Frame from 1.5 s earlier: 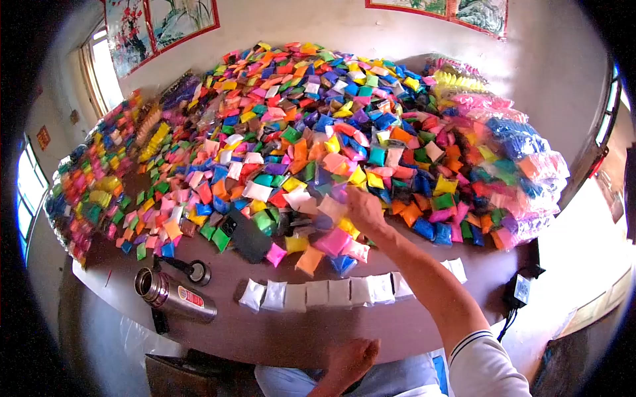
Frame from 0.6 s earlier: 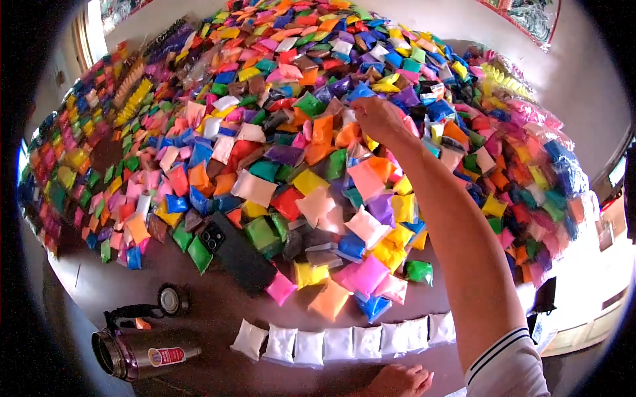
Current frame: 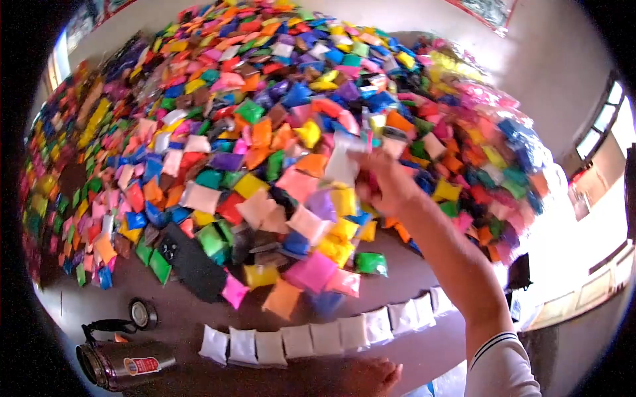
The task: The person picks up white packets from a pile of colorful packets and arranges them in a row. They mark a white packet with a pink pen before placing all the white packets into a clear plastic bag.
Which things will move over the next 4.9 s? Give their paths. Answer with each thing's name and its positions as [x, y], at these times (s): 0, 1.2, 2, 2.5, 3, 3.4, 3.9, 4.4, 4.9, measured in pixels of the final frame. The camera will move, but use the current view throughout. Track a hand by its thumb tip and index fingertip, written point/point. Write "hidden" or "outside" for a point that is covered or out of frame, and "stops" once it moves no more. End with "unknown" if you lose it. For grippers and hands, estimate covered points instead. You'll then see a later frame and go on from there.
white packet: [342, 162] outside outside outside outside outside outside outside outside
pink pen: [370, 140] outside outside outside outside outside outside outside outside
left hand: [397, 372]/[389, 372] outside outside outside outside outside outside outside outside
right hand: [349, 152]/[349, 163] outside outside outside outside outside outside outside outside

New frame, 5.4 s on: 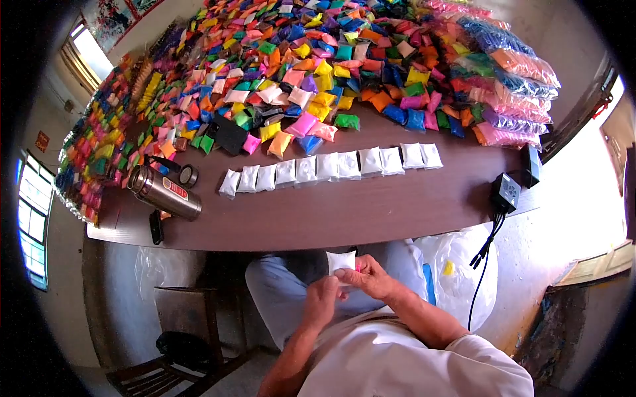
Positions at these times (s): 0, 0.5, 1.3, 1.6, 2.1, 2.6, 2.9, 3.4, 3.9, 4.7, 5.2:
white packet: [341, 265] [343, 265] [333, 263] [378, 216] [448, 152] [430, 154] [432, 153] [447, 151] stops
pink pen: [358, 265] [360, 263] [388, 228] [398, 215] [459, 144] [440, 145] [442, 146] hidden hidden hidden hidden
left hand: [331, 278]/[339, 292] [336, 278]/[340, 294] [330, 278]/[338, 291] [334, 277]/[338, 295] [316, 280]/[321, 297] [319, 280]/[322, 297] [318, 280]/[320, 296] [319, 281]/[325, 295] [317, 282]/[325, 298] stops
right hand: [342, 274]/[336, 283] [343, 267]/[341, 277] [334, 270]/[333, 272] [378, 218]/[377, 212] [448, 148]/[455, 152] [435, 156]/[442, 145] [439, 150]/[442, 143] [398, 158]/[402, 153] [353, 162]/[359, 155] [307, 168]/[308, 162] [266, 181]/[275, 180]

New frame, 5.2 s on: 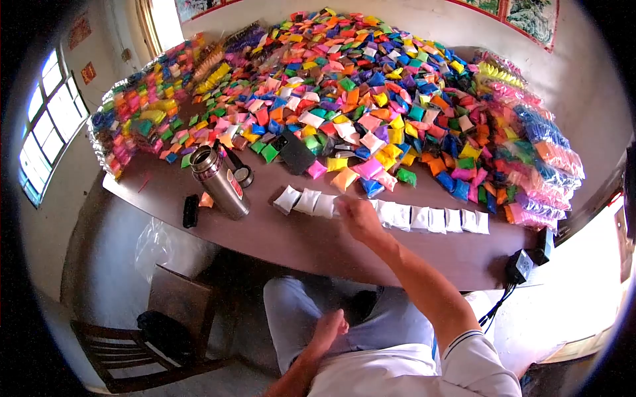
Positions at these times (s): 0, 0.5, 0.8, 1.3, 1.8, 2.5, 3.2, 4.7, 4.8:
white packet: [481, 222] [481, 222] [481, 222] [481, 222] [481, 221] [414, 275] [378, 275] [378, 269] [378, 268]
pink pen: hidden hidden hidden hidden [486, 218] [430, 267] [426, 271] [405, 272] [402, 273]
left hand: [340, 311]/[341, 327] [342, 311]/[345, 326] [344, 313]/[345, 328] [346, 311]/[347, 326] [350, 317]/[349, 329] [373, 299]/[378, 315] [366, 280]/[375, 295] stops

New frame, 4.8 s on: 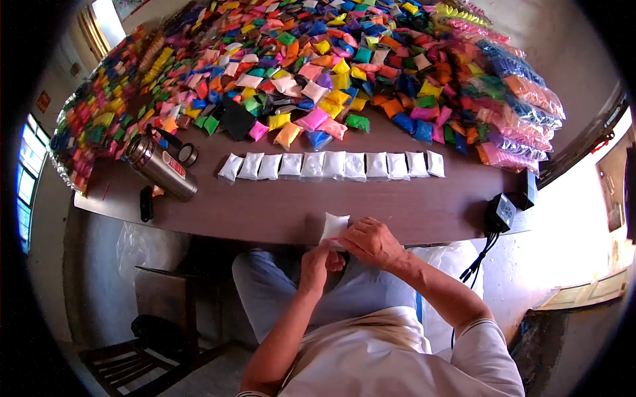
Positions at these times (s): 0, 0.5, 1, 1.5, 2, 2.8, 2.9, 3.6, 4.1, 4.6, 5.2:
pink pen: [360, 231] [359, 229] [358, 227] [358, 227] [356, 231] [346, 212] [344, 212] [340, 216] [346, 228] [356, 238] [369, 216]
right hand: [345, 242]/[348, 237] [345, 249]/[349, 247] [351, 230]/[355, 227] [340, 228]/[343, 221] [341, 228]/[344, 224] [332, 211]/[340, 209] [331, 211]/[340, 209] [331, 217]/[336, 214] [335, 227]/[336, 223] [337, 231]/[341, 229] [349, 212]/[353, 216]

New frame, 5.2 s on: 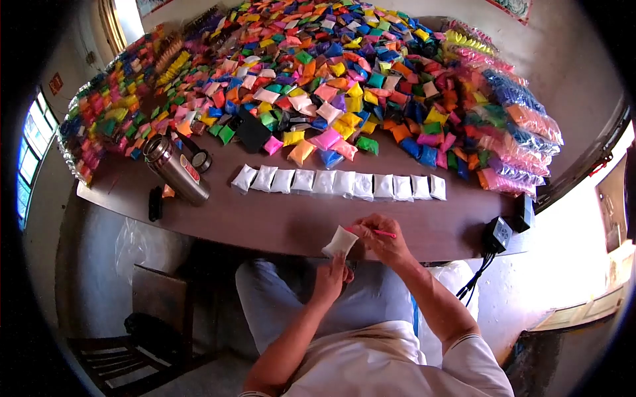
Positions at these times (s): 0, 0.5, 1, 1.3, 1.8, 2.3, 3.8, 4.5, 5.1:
pink pen: [376, 232] [366, 228] [372, 241] [369, 251] [373, 241] [359, 242] [365, 230] [373, 242] [357, 246]
right hand: [357, 227]/[361, 232] [353, 222]/[347, 229] [354, 242]/[357, 241] [358, 248]/[364, 246] [359, 238]/[364, 235] [349, 242]/[356, 238] [347, 230]/[355, 231] [358, 241]/[367, 241] [348, 245]/[353, 240]

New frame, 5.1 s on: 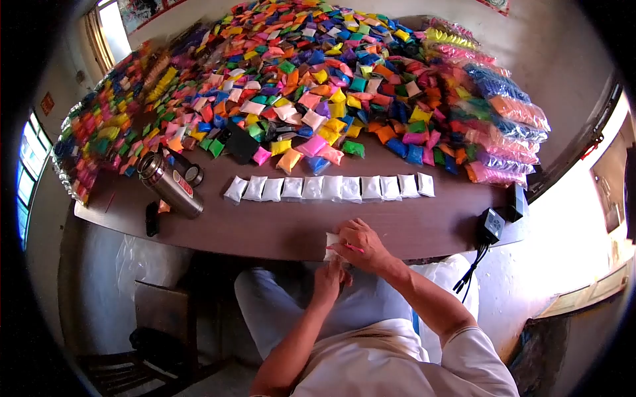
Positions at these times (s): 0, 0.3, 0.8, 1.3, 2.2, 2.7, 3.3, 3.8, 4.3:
white packet: [335, 246] [334, 244] [336, 250] [341, 249] [419, 211] [442, 187] [443, 188] [448, 192] hidden
pink pen: [348, 247] [348, 241] [434, 225] [453, 171] [450, 176] [450, 176] [450, 176] [450, 176] hidden
left hand: [338, 255]/[339, 277] [335, 253]/[337, 275] [334, 262]/[335, 283] [337, 260]/[338, 282] [362, 272]/[354, 293] [315, 289]/[317, 302] [319, 297]/[319, 297] [316, 289]/[315, 302] [321, 288]/[322, 303]
right hand: [339, 247]/[343, 242] [338, 241]/[344, 238] [431, 202]/[435, 202] [462, 167]/[461, 170] [421, 203]/[418, 204] [443, 179]/[446, 180] [443, 188]/[443, 188] [513, 194]/[503, 202] [499, 182]/[480, 194]

